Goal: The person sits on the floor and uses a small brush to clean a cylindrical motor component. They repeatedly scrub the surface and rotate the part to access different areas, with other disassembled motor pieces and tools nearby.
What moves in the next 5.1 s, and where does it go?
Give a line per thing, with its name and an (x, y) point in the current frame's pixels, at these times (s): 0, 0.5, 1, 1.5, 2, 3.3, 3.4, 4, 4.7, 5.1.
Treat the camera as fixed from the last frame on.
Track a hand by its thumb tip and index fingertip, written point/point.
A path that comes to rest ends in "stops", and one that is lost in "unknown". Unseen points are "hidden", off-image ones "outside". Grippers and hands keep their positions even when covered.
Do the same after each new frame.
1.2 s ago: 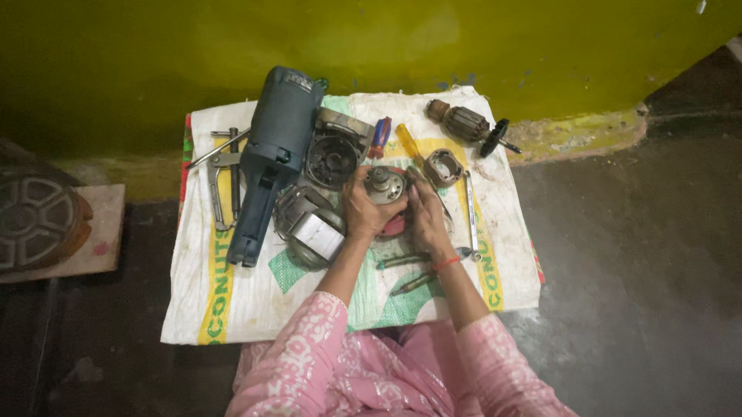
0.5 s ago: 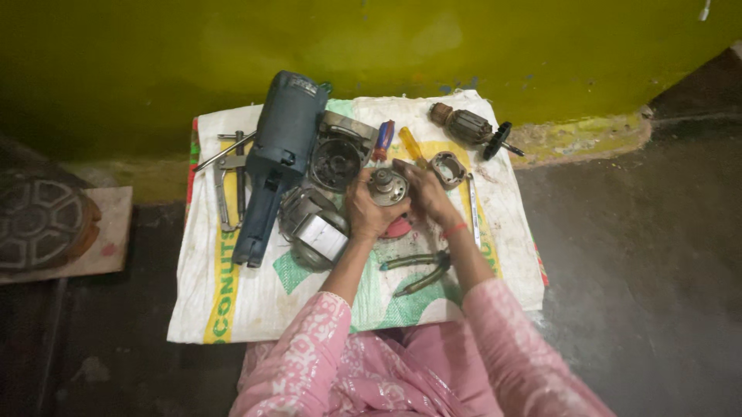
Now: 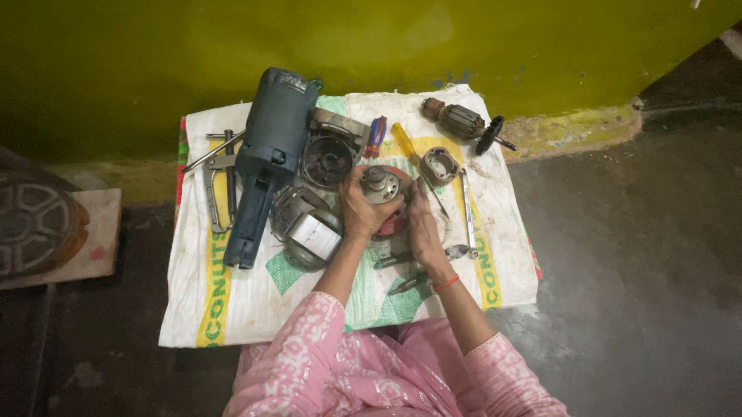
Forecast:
round metal gear spindle assembly: (379, 184) (382, 185) (378, 185) (377, 183) (383, 185) (380, 182) (377, 184) (379, 183) (387, 183) (396, 195)
small dark scrubbing brush: (410, 192) (402, 169) (403, 179) (420, 188) (436, 196) (413, 206) (409, 195) hidden hidden (422, 207)
left hand: (402, 198)/(373, 172) (403, 197)/(374, 172) (405, 199)/(374, 172) (405, 183)/(360, 170) (405, 196)/(381, 154) (400, 197)/(374, 170) (400, 196)/(375, 171) (401, 187)/(380, 172) (411, 189)/(360, 173) (423, 219)/(393, 161)
right hand: (420, 200)/(418, 181) (412, 175)/(397, 167) (404, 202)/(398, 171) (410, 206)/(415, 182) (438, 201)/(440, 192) (411, 243)/(407, 203) (410, 229)/(407, 194) (408, 226)/(406, 189) (422, 219)/(421, 192) (435, 216)/(427, 191)

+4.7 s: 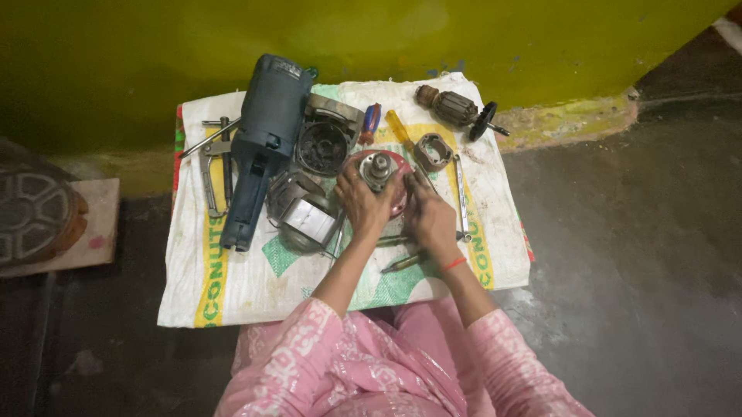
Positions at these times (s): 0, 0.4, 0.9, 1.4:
small dark scrubbing brush: hidden (413, 193) (403, 173) (400, 173)
left hand: (401, 175)/(351, 160) (413, 203)/(383, 146) (390, 169)/(372, 151) (390, 168)/(370, 152)
right hand: (413, 204)/(411, 177) (425, 201)/(417, 177) (403, 192)/(396, 174) (403, 200)/(395, 174)

